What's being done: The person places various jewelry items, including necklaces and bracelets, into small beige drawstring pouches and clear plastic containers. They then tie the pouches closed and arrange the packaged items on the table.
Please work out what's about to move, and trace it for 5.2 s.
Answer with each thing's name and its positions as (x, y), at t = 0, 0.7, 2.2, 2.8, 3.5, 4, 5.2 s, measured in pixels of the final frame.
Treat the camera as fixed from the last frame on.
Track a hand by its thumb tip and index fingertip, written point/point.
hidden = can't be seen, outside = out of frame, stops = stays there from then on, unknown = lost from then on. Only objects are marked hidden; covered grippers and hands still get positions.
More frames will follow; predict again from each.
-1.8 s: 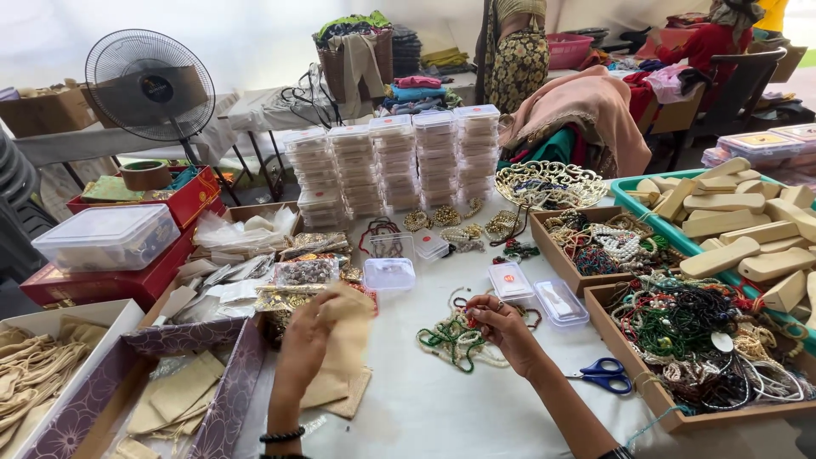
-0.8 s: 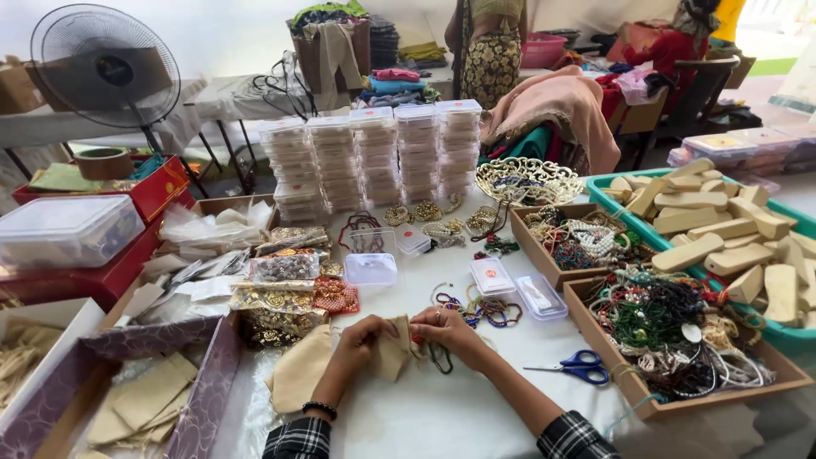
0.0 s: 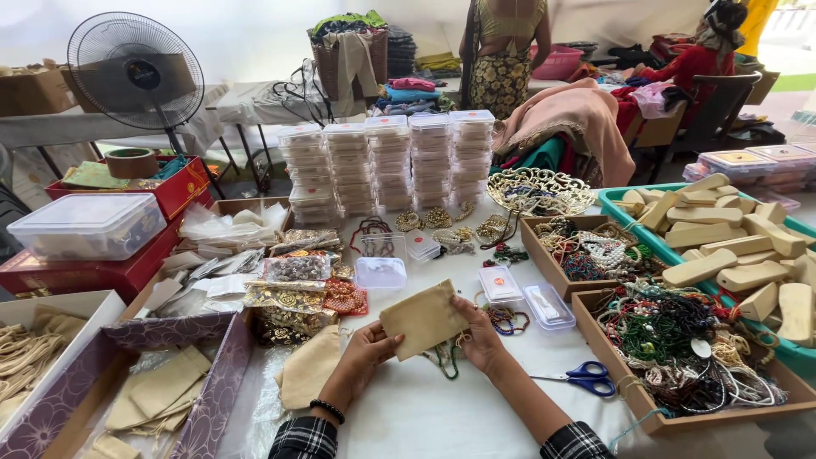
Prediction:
beige drawstring pouch: (423, 320) (410, 322) (410, 329) (408, 334) (394, 331) (414, 335) (418, 334)
red and green beaded necklace: (456, 339) (438, 335) (439, 329) (438, 324) (418, 345) (429, 339) hidden
left hand: (400, 336)/(400, 318) (394, 325)/(378, 321) (400, 341)/(394, 345) (407, 337)/(402, 332) (407, 335)/(405, 325) (400, 330)/(401, 320) (413, 338)/(414, 339)
right hand: (456, 299)/(446, 298) (427, 325)/(433, 331) (425, 332)/(426, 318) (432, 331)/(430, 310) (415, 353)/(413, 339) (418, 354)/(421, 316) (445, 312)/(440, 322)

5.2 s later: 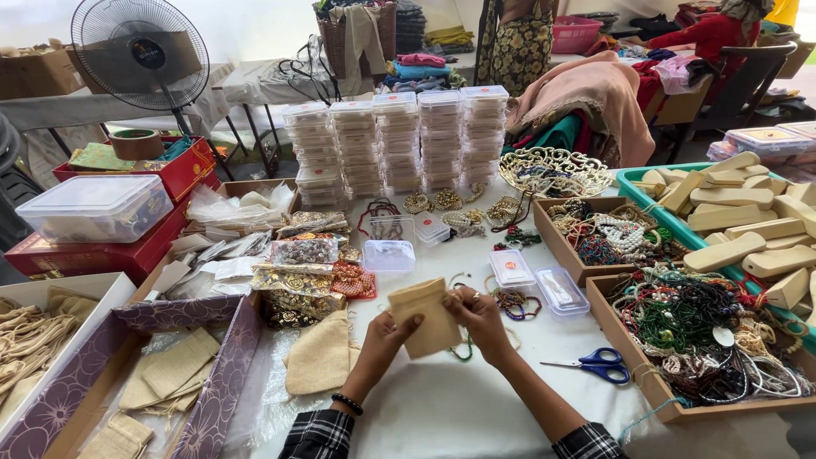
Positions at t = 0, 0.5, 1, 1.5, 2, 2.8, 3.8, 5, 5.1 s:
beige drawstring pouch: (425, 317) (424, 342) (425, 349) (426, 352) (424, 352) (429, 339) (446, 320) (443, 326) (444, 327)
left hand: (420, 321)/(420, 321) (410, 310)/(425, 320) (414, 315)/(423, 325) (418, 320)/(426, 328) (414, 318)/(421, 328) (401, 305)/(405, 302) (369, 296)/(372, 295) (397, 304)/(406, 307) (398, 304)/(406, 307)
right hand: (452, 296)/(447, 305) (446, 302)/(446, 299) (433, 321)/(428, 310) (431, 331)/(432, 324) (434, 325)/(427, 321) (438, 314)/(444, 316) (459, 292)/(455, 292) (449, 309)/(450, 307) (451, 309)/(452, 307)

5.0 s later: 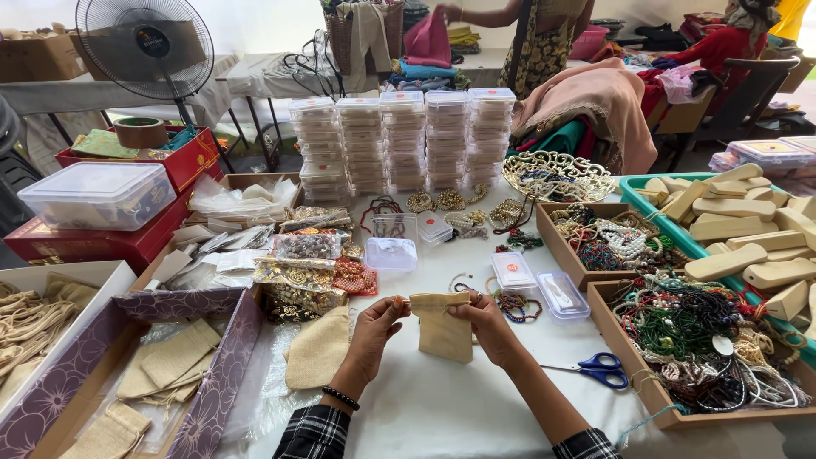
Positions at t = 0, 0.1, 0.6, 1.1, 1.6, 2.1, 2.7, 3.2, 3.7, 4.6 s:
beige drawstring pouch: (444, 326) (445, 327) (446, 322) (444, 326) (441, 330) (440, 333) (436, 361) (436, 352) stops
left hand: (399, 302)/(407, 305) (400, 302)/(407, 305) (404, 305)/(405, 300) (412, 312)/(414, 307) (414, 314)/(414, 301) (414, 317)/(422, 314) (415, 325)/(411, 327) (406, 332)/(406, 329) (404, 340)/(410, 339) (412, 337)/(416, 328)
right hand: (451, 309)/(451, 307) (453, 309)/(453, 307) (458, 299)/(454, 299) (451, 301)/(451, 303) (446, 311)/(443, 310) (445, 318)/(442, 314) (444, 325)/(440, 319) (440, 329)/(431, 320) (455, 336)/(438, 336) (438, 332)/(432, 314)

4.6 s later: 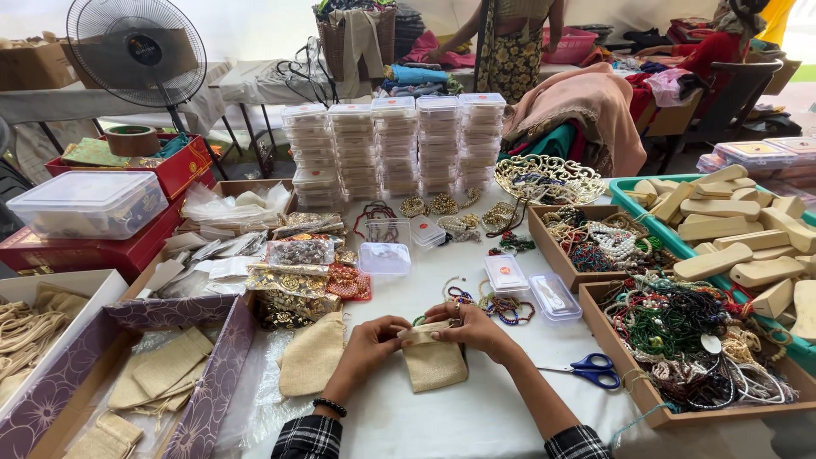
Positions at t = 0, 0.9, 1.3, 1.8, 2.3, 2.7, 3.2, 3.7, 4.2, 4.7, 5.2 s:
left hand: (408, 342)/(413, 333) (399, 330)/(402, 315) (403, 332)/(406, 315) (405, 331)/(404, 323) (396, 332)/(406, 333) (399, 341)/(412, 335) (405, 337)/(417, 330) (398, 337)/(412, 328) (406, 342)/(418, 330) (402, 338)/(415, 326) (405, 341)/(416, 335)
right hand: (434, 336)/(428, 318) (441, 311)/(438, 309) (440, 312)/(438, 310) (439, 315)/(434, 311) stops

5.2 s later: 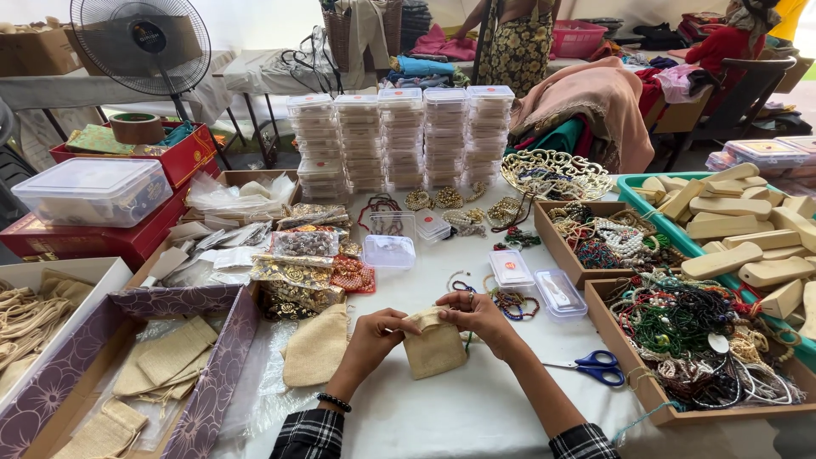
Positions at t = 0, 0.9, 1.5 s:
beige drawstring pouch: (433, 344) (422, 325) (423, 321)
left hand: (407, 335)/(418, 329) (402, 316)/(407, 305) (393, 309)/(405, 297)

